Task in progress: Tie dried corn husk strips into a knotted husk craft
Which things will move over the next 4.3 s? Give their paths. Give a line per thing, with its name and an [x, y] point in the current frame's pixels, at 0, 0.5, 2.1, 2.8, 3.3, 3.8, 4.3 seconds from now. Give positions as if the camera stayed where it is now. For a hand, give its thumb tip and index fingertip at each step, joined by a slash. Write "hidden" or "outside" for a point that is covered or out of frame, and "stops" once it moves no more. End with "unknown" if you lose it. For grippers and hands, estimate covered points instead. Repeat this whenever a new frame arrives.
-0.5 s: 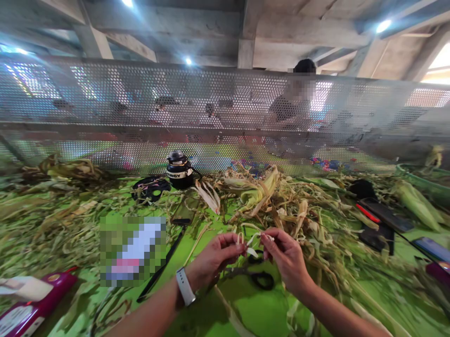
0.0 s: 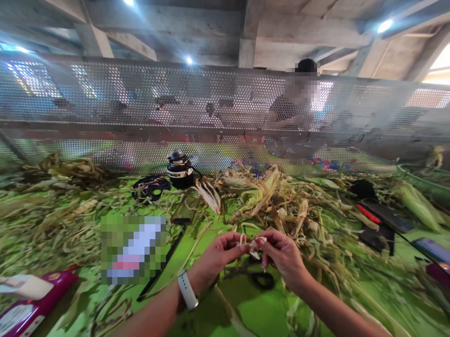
knotted corn husk strips: [252, 246] [252, 248] [255, 264] [258, 268] [255, 263] [255, 263] [242, 242]
right hand: [257, 240]/[256, 241] [254, 241]/[254, 242] [249, 252]/[253, 253] [249, 247]/[252, 250] [251, 243]/[250, 243] [254, 237]/[255, 240] [242, 259]/[246, 271]

